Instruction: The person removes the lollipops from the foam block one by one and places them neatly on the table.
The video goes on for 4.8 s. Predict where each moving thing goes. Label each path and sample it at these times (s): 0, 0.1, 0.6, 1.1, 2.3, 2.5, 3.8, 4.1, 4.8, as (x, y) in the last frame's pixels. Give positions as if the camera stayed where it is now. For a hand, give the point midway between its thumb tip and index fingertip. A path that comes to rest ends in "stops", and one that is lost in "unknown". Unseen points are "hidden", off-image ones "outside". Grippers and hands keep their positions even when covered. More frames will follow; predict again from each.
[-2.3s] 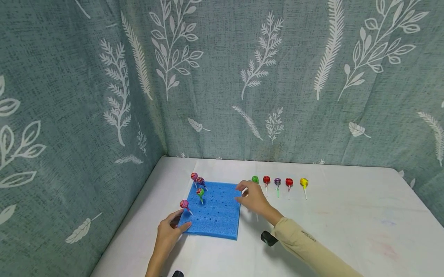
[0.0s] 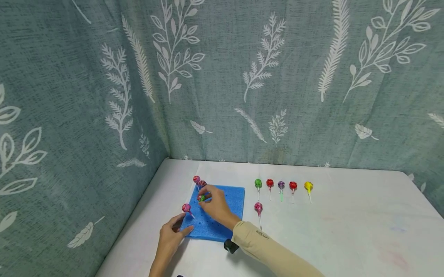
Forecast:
green and pink lollipop: (202, 199) (202, 197) (203, 192) (210, 189) (235, 187) (238, 186) (262, 189) (265, 193) (269, 200)
right hand: (194, 197) (194, 196) (194, 190) (202, 188) (227, 186) (230, 185) (253, 187) (257, 189) (261, 197)

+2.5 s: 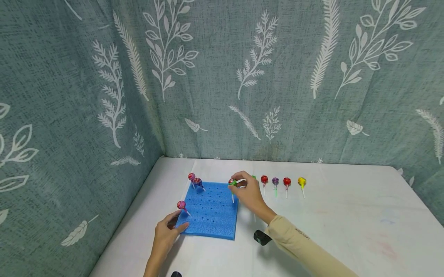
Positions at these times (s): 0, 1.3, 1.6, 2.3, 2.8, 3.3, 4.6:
green and pink lollipop: (232, 183) (256, 185) (259, 190) (264, 196) (265, 202) (265, 203) (265, 205)
right hand: (224, 182) (248, 183) (251, 186) (255, 193) (257, 198) (257, 201) (255, 192)

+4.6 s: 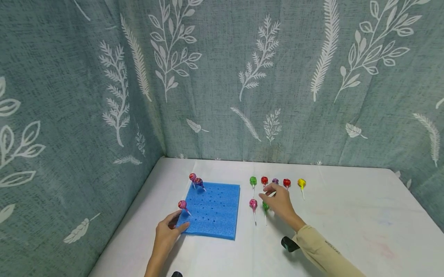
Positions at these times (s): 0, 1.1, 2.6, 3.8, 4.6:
pink lollipop: (182, 205) (182, 205) (180, 210) (187, 208) (198, 197)
right hand: (255, 192) (213, 192) (173, 210) (178, 207) (189, 194)

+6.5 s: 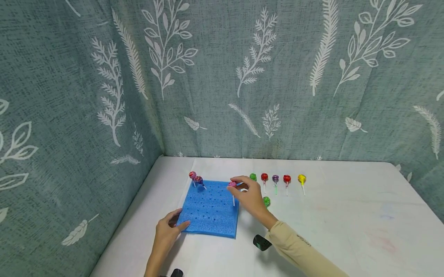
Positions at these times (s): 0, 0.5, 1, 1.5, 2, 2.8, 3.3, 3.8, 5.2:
pink lollipop: (232, 185) (242, 184) (254, 184) (263, 186) (271, 187) (277, 192) (279, 196) (279, 200) (279, 201)
right hand: (223, 183) (233, 182) (244, 181) (254, 183) (260, 184) (267, 189) (269, 194) (270, 197) (269, 199)

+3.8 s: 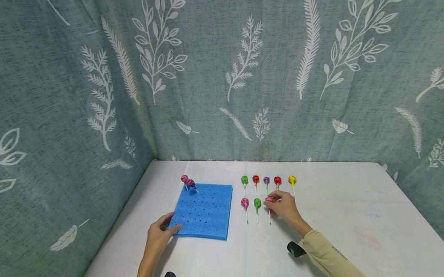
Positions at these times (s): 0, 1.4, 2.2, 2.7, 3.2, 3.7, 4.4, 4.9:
right hand: (260, 199) (260, 200) (252, 195) (239, 191) (224, 191) (213, 189) (197, 188) (189, 184)

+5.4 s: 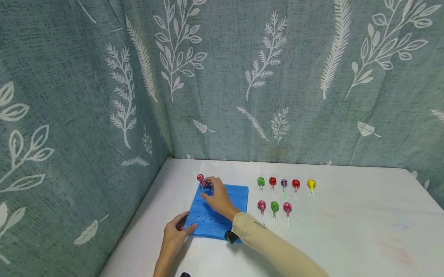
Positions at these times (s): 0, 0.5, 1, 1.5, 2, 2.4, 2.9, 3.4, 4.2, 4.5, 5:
dark blue and red lollipop: (206, 184) (207, 185) (208, 184) (212, 183) (213, 176) (217, 173) (230, 171) (243, 171) (265, 176) (274, 177) (287, 181)
right hand: (198, 186) (201, 184) (201, 183) (206, 181) (207, 174) (210, 171) (223, 170) (235, 170) (258, 175) (267, 176) (278, 179)

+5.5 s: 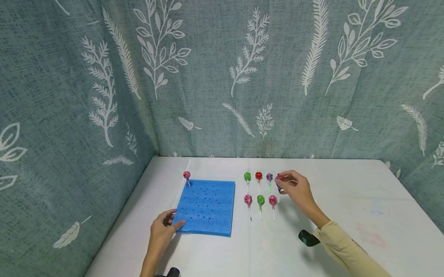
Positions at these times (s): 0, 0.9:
dark blue and red lollipop: (280, 179) (285, 200)
right hand: (271, 177) (278, 192)

